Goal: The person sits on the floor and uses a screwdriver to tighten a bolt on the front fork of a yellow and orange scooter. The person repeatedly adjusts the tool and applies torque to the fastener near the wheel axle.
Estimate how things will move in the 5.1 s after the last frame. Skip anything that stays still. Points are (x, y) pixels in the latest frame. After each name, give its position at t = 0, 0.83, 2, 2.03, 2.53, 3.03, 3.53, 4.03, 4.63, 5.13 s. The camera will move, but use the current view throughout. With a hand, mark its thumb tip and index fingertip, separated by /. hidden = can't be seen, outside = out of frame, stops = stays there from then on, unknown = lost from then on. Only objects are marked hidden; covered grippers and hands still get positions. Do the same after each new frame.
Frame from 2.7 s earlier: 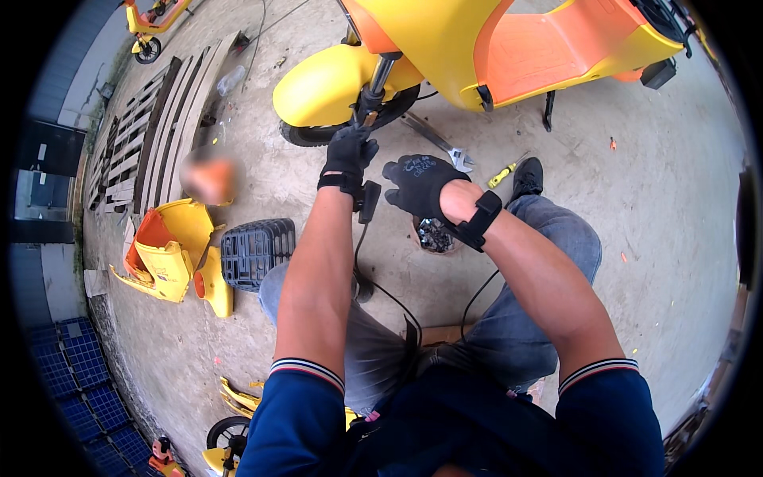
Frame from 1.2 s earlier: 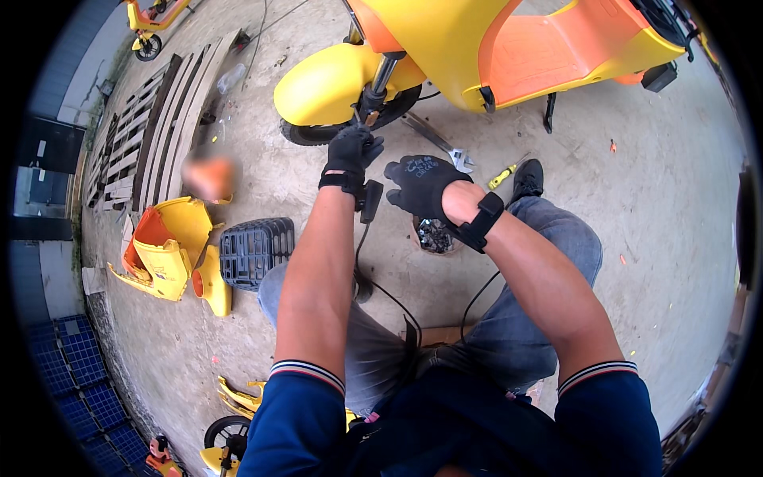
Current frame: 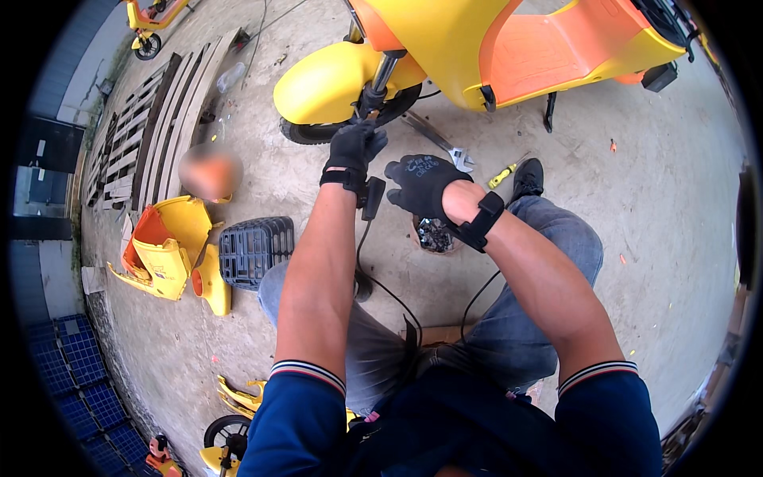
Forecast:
left hand: (368, 123)/(370, 122) (364, 127)/(365, 124) (363, 149)/(367, 139) (363, 149)/(368, 138) (364, 144)/(366, 132) (364, 135)/(355, 131) (398, 185)/(393, 163) (386, 190)/(380, 168) (386, 185)/(379, 166) (386, 182)/(378, 162)

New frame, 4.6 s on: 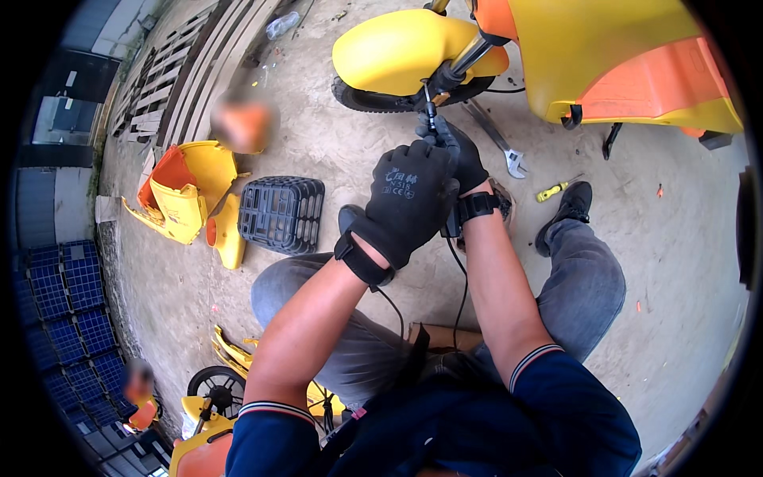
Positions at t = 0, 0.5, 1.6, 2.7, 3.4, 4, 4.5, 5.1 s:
left hand: (450, 182)/(447, 159) (450, 178)/(446, 154) (450, 183)/(449, 161) (459, 185)/(462, 145) (452, 191)/(452, 163) (454, 192)/(450, 168) stops
right hand: (442, 120)/(424, 122) (444, 118)/(426, 120) (441, 119)/(427, 119) (459, 105)/(431, 109) (447, 99)/(427, 102) (441, 93)/(421, 99) stops

